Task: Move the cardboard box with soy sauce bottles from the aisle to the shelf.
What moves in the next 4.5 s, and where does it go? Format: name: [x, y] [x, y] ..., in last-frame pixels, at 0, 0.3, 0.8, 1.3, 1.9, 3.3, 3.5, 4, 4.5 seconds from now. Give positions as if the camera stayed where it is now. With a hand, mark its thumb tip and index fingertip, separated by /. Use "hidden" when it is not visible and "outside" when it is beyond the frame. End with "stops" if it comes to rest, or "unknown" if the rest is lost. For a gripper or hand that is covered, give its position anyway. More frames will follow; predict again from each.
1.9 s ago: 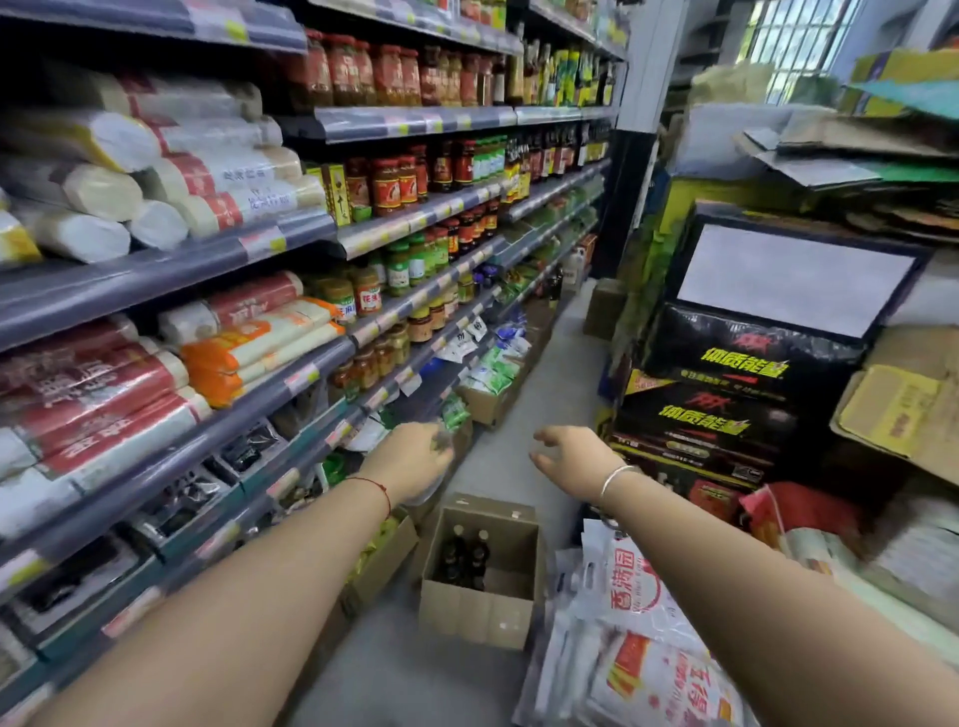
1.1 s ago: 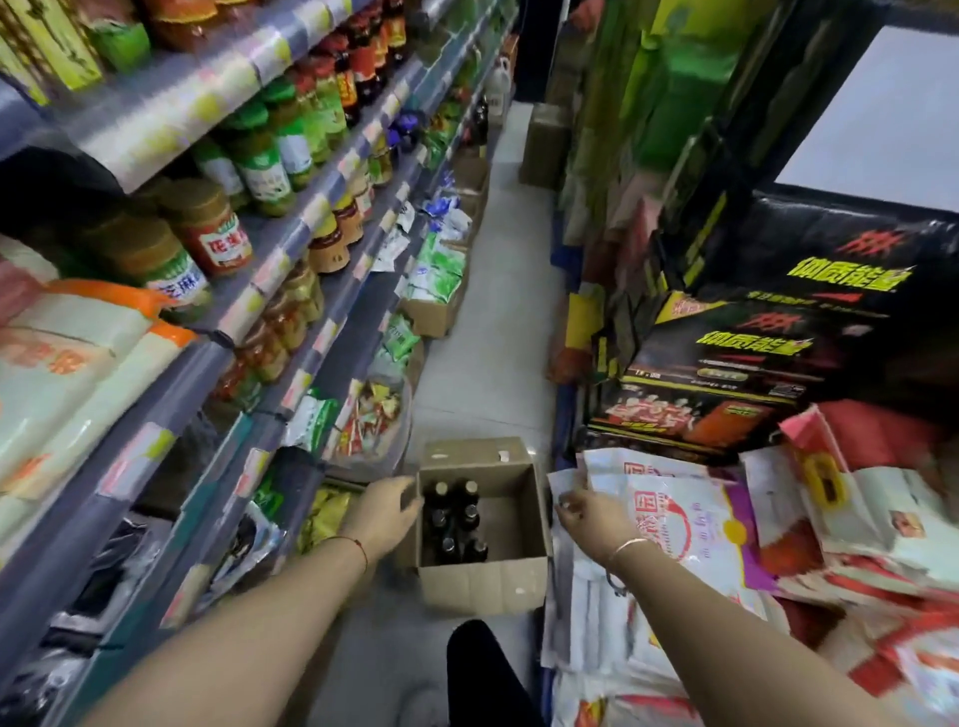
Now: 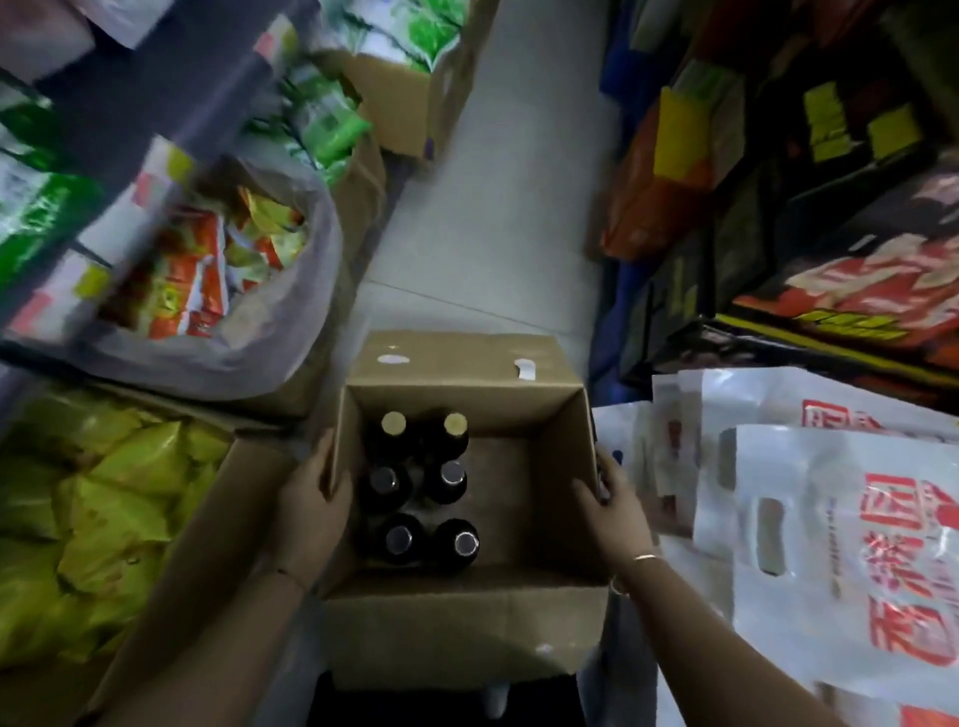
open cardboard box: [465, 502] [470, 503] [469, 496] [511, 437] outside outside outside outside outside
soy sauce bottle with bright yellow label: [400, 541] [399, 540] [403, 531] [415, 471] outside outside outside outside outside
soy sauce bottle with bright yellow label: [457, 544] [456, 542] [453, 526] [481, 465] outside outside outside outside outside
soy sauce bottle with golden-orange label: [387, 486] [385, 486] [395, 484] [412, 414] outside outside outside outside outside
soy sauce bottle with golden-orange label: [447, 481] [446, 481] [446, 481] [474, 413] outside outside outside outside outside
gold-capped dark bottle with red label: [393, 436] [393, 435] [395, 442] [415, 374] outside outside outside outside outside
gold-capped dark bottle with red label: [450, 436] [450, 436] [450, 438] [482, 366] outside outside outside outside outside
left hand: [347, 475]/[331, 429] [348, 485]/[335, 437] [341, 484]/[336, 435] [341, 402]/[342, 337] outside outside outside outside outside
right hand: [575, 481]/[588, 438] [574, 488]/[590, 435] [581, 487]/[589, 436] [661, 412]/[671, 351] outside outside outside outside outside

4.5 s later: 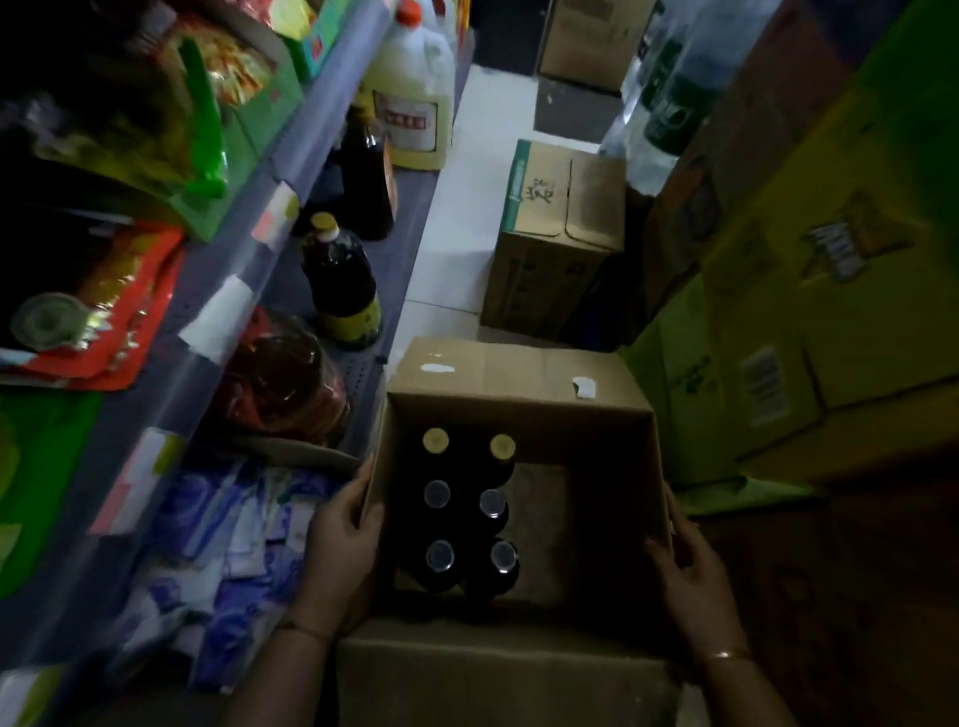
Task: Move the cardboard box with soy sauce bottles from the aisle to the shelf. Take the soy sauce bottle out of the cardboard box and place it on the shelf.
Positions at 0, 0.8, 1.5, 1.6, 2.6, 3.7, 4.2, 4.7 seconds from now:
open cardboard box: [517, 528] [502, 536] [501, 541] [501, 541] [501, 541] hidden hidden hidden
soy sauce bottle with bright yellow label: [439, 565] [443, 564] [440, 578] [440, 578] [459, 562] hidden hidden hidden
soy sauce bottle with bright yellow label: [499, 565] [487, 565] [488, 582] [488, 582] [510, 571] hidden hidden hidden
soy sauce bottle with golden-orange label: [436, 504] [437, 520] [434, 527] [434, 527] [434, 527] hidden hidden hidden
gold-capped dark bottle with red label: [435, 454] [445, 485] [443, 484] [443, 484] [443, 484] hidden hidden hidden
gold-capped dark bottle with red label: [498, 459] [489, 486] [489, 488] [489, 488] [489, 488] hidden hidden hidden
left hand: [376, 502]/[377, 451] [402, 509]/[398, 472] [412, 551]/[400, 514] [424, 559]/[416, 519] [469, 564]/[470, 534] unknown
right hand: [646, 540]/[658, 483] [598, 538]/[607, 497] [585, 575]/[583, 545] [553, 583]/[551, 557] [497, 578]/[498, 557] unknown

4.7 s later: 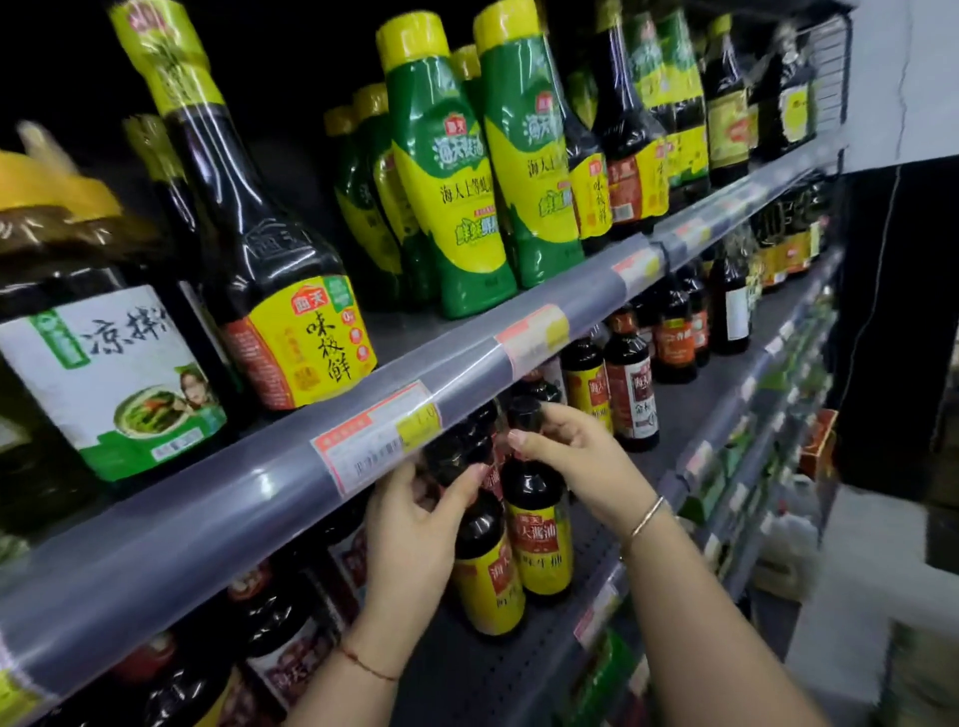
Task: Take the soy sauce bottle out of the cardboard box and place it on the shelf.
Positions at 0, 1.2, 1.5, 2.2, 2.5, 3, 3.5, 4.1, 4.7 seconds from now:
soy sauce bottle with bright yellow label: [479, 547] [478, 558] [473, 551] [504, 511] [536, 479] [542, 466] stops
soy sauce bottle with bright yellow label: [536, 507] [529, 517] [526, 512] [552, 480] [576, 449] [583, 440] [581, 427] stops
left hand: [483, 467]/[459, 435] [458, 453]/[450, 444] [522, 570]/[419, 492] [548, 573]/[484, 520] [576, 539]/[515, 488] [583, 523]/[521, 477] [668, 615]/[636, 555] outside outside
right hand: [511, 437]/[501, 426] [494, 435]/[479, 422] [531, 514]/[538, 440] [558, 538]/[570, 468] [584, 503]/[588, 443] [598, 497]/[601, 449] [680, 585]/[680, 548] outside outside

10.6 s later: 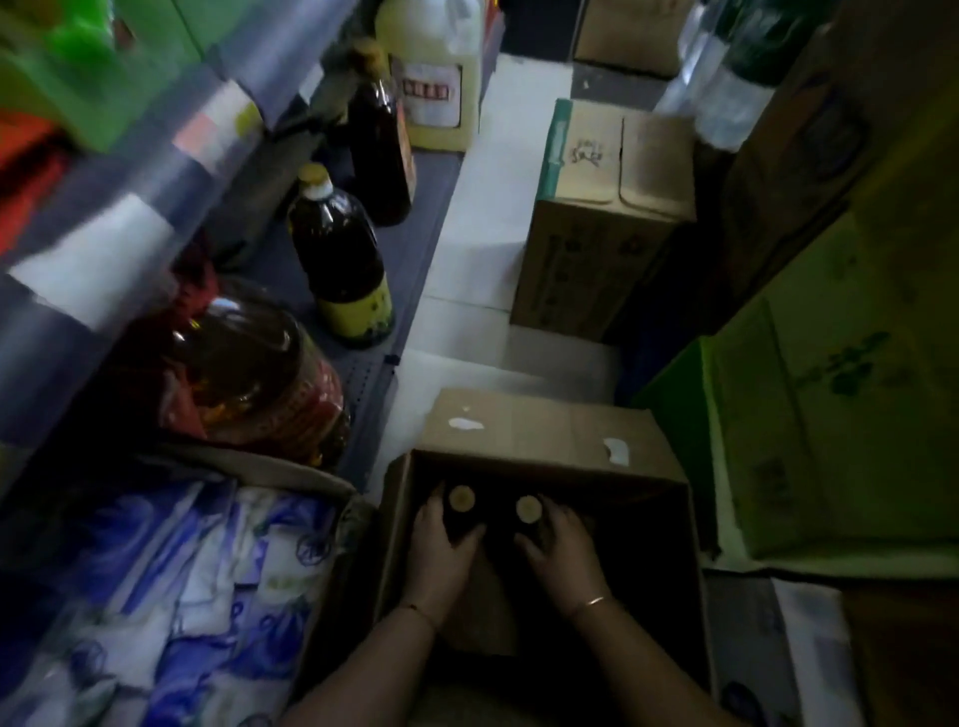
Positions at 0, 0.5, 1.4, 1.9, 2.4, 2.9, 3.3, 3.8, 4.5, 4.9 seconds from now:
left hand: [483, 530]/[452, 483] [486, 510]/[476, 487] unknown

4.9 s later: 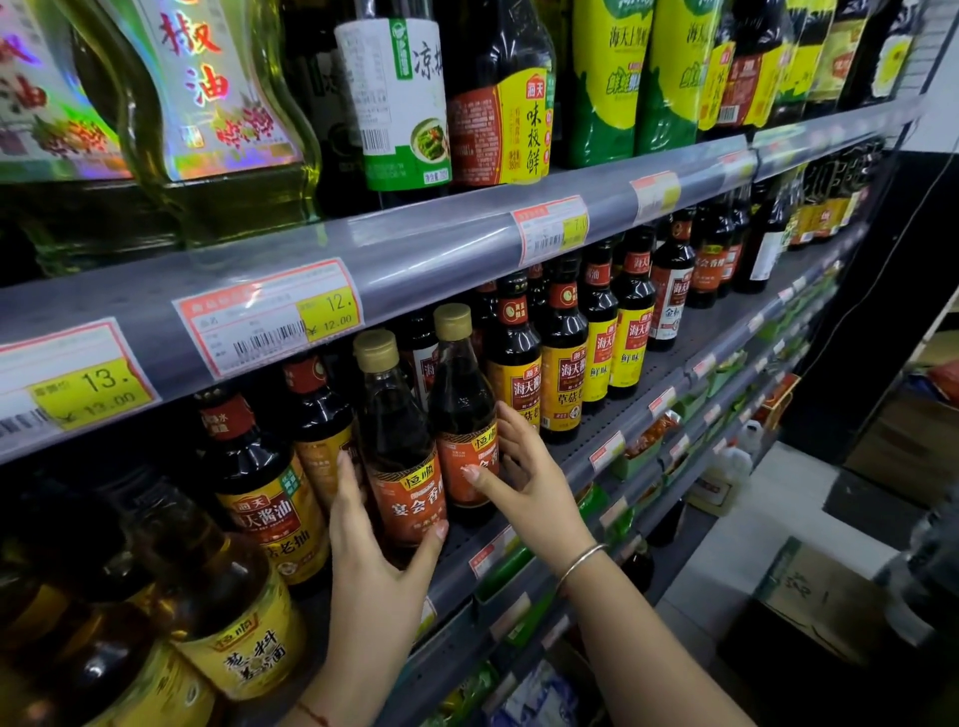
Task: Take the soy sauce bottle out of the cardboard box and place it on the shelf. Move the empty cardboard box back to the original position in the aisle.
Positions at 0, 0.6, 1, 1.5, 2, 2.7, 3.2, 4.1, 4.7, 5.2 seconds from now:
open cardboard box: outside outside outside outside outside outside [786, 563] [863, 421] stops
left hand: [449, 525]/[344, 446] [667, 540]/[663, 492] [714, 677]/[712, 657] outside outside/[626, 726] [625, 700]/[636, 665] [674, 562]/[684, 530] [750, 448]/[757, 426] [762, 460]/[765, 440] [770, 462]/[776, 441]
right hand: [468, 471]/[497, 401] [670, 524]/[671, 494] outside/[778, 721] outside outside outside [877, 714]/[902, 682] [931, 539]/[948, 513] [921, 536]/[940, 514] [930, 535]/[948, 516]

